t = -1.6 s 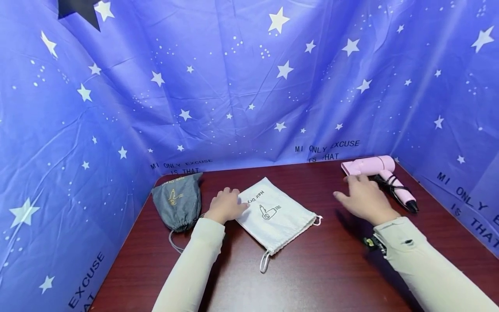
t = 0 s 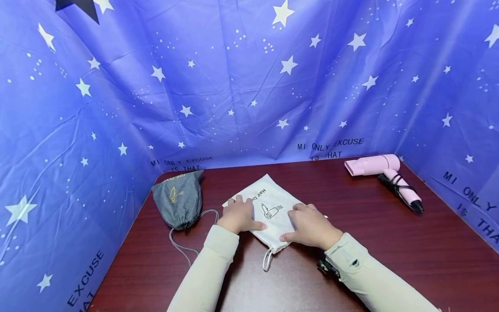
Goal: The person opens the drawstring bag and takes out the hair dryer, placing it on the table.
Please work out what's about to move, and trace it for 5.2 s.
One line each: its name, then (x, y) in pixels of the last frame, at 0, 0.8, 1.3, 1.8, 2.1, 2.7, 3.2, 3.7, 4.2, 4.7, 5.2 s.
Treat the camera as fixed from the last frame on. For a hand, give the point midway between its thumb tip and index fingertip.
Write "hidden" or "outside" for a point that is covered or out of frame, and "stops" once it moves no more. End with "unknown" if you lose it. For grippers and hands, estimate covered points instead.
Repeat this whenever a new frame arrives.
white drawstring bag: (273, 212) (278, 213) (284, 212) (291, 212) (295, 212) (303, 212) (311, 212) (319, 211) (329, 210) (339, 209) (345, 209)
left hand: (263, 216) (271, 215) (277, 216) (284, 216) (288, 216) (297, 215) (305, 214) (313, 213) (324, 212) (333, 211) (334, 214)
right hand: (293, 231) (299, 230) (306, 228) (312, 228) (317, 229) (326, 229) (334, 229) (343, 228) (354, 227) (355, 219) (359, 219)

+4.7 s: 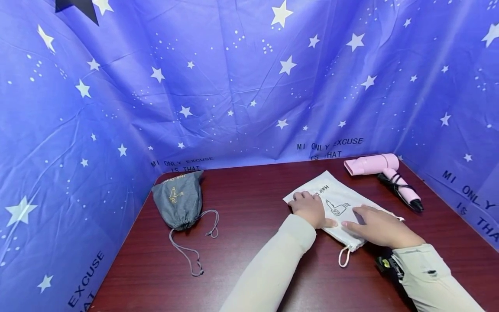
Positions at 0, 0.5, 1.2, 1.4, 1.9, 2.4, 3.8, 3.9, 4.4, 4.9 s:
white drawstring bag: (338, 209) (345, 208) (352, 206) (353, 205) stops
left hand: (332, 210) (334, 213) (337, 209) (338, 209) (341, 207) (342, 204) (330, 210) (325, 210) (297, 214) (279, 215)
right hand: (355, 218) (359, 218) (366, 215) (368, 215) stops

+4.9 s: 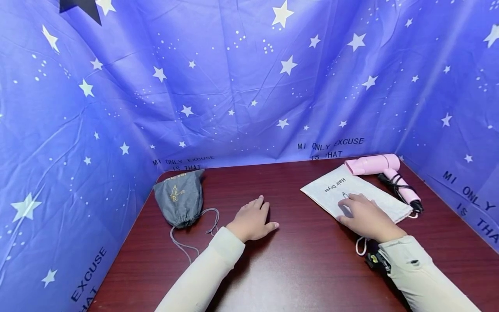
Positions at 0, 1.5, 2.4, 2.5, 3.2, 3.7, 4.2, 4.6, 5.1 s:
left hand: (279, 214) (225, 193) (193, 193) (191, 193) (182, 195) stops
right hand: (345, 212) (276, 221) (253, 225) (250, 225) (229, 224) (220, 223) (207, 217) (201, 215) (203, 220)

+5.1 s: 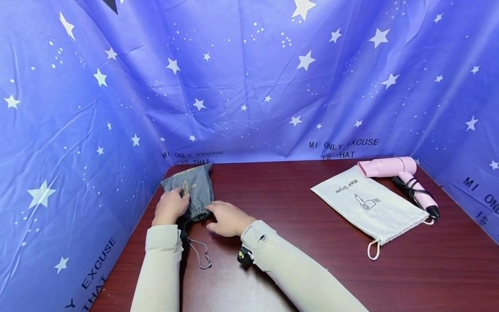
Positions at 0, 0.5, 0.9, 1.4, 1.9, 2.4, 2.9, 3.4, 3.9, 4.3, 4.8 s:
gray drawstring bag: (189, 192) (191, 193) (194, 193) (200, 194) (204, 193) (209, 195) (214, 196) (220, 197) (223, 198) (226, 199) (230, 200)
left hand: (191, 192) (193, 194) (197, 195) (203, 197) (208, 198) (212, 200) (218, 200) (223, 200) (227, 202) (230, 202) (234, 203)
right hand: (213, 216) (216, 218) (218, 218) (225, 223) (230, 226) (234, 231) (240, 232) (244, 233) (248, 235) (251, 236) (255, 236)

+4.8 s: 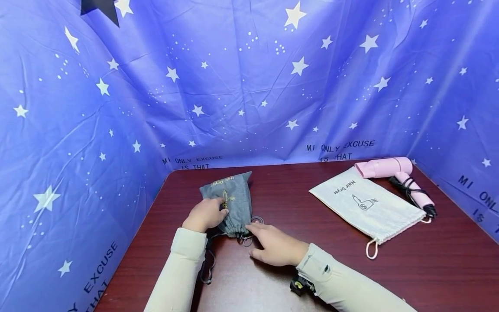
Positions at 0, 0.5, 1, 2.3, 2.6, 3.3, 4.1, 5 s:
gray drawstring bag: (228, 203) (233, 205) (241, 206) (248, 209) (248, 208) (250, 205) (251, 203) (256, 205)
left hand: (233, 206) (238, 208) (245, 211) (250, 243) (254, 242) (253, 237) (251, 221) (252, 210)
right hand: (254, 238) (258, 240) (266, 251) (272, 241) (272, 242) (272, 236) (271, 220) (274, 210)

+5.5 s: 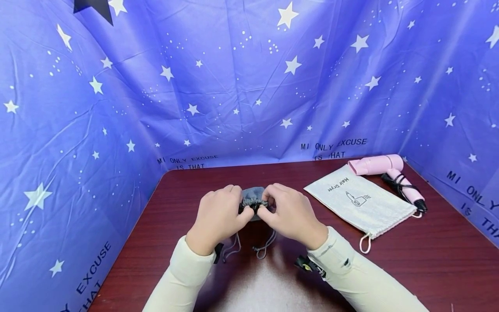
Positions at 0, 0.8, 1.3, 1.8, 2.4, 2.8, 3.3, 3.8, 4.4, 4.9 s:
left hand: (246, 209) (244, 208) (247, 206) (246, 205) (244, 208) (242, 208) (240, 207) (238, 207) (235, 205) (232, 205)
right hand: (271, 207) (272, 205) (271, 206) (268, 204) (272, 204) (273, 202) (274, 201) (275, 199) (278, 197) (279, 196)

